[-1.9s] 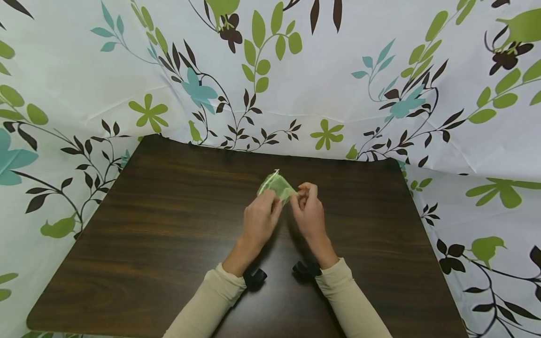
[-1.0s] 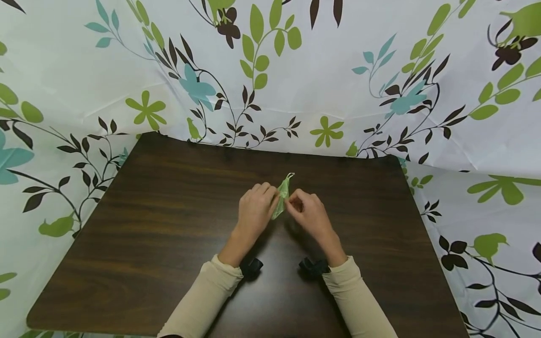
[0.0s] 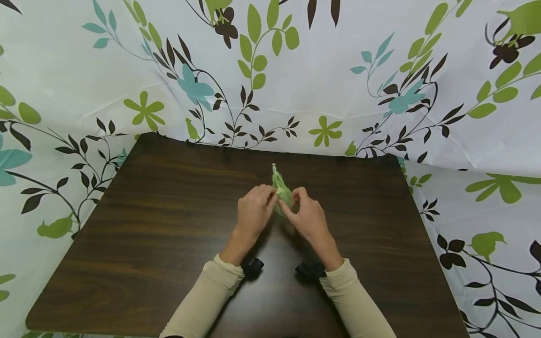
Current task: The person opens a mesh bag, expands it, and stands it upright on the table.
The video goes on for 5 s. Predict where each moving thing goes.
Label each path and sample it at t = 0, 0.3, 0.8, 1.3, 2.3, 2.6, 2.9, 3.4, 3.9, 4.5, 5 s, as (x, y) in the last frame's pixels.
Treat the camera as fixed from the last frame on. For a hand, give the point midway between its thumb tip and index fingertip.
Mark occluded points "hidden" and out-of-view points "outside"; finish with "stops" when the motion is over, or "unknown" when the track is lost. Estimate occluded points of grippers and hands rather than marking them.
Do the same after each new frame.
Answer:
light green mesh drawstring bag: (282, 192) (275, 187) (277, 185) (282, 176) (287, 183) (286, 181) (290, 184) (288, 183) (283, 178) (289, 180) (289, 176)
left hand: (274, 194) (270, 192) (272, 191) (276, 194) (266, 188) (263, 185) (271, 191) stops
right hand: (284, 201) (288, 200) (293, 196) (296, 183) (289, 190) (289, 193) (285, 197) (288, 194) (299, 182) stops

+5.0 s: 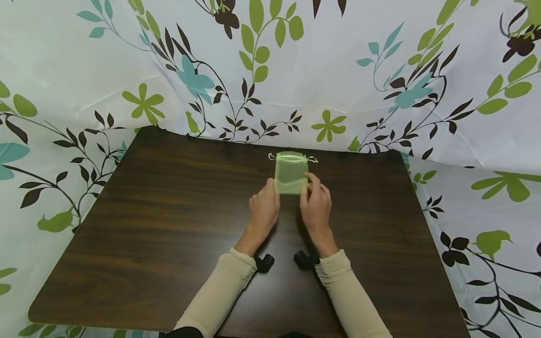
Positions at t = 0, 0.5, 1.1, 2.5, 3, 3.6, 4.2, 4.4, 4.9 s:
left hand: (273, 186) (288, 196) (283, 188) (282, 193) (280, 183) (281, 179) (268, 181) (267, 185) (274, 179)
right hand: (304, 178) (312, 179) (303, 181) (298, 190) (300, 191) (311, 178) (303, 181) stops

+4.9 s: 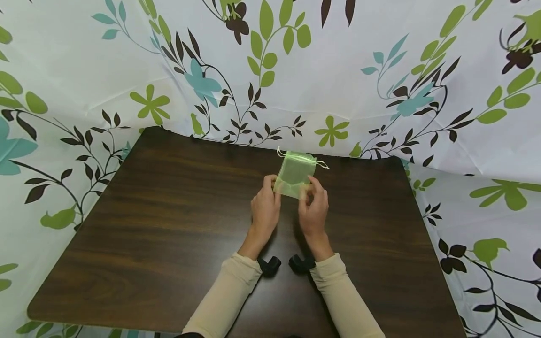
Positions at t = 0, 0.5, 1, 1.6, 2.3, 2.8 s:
light green mesh drawstring bag: (295, 175) (292, 175) (289, 178) (294, 175) (292, 183) (291, 185)

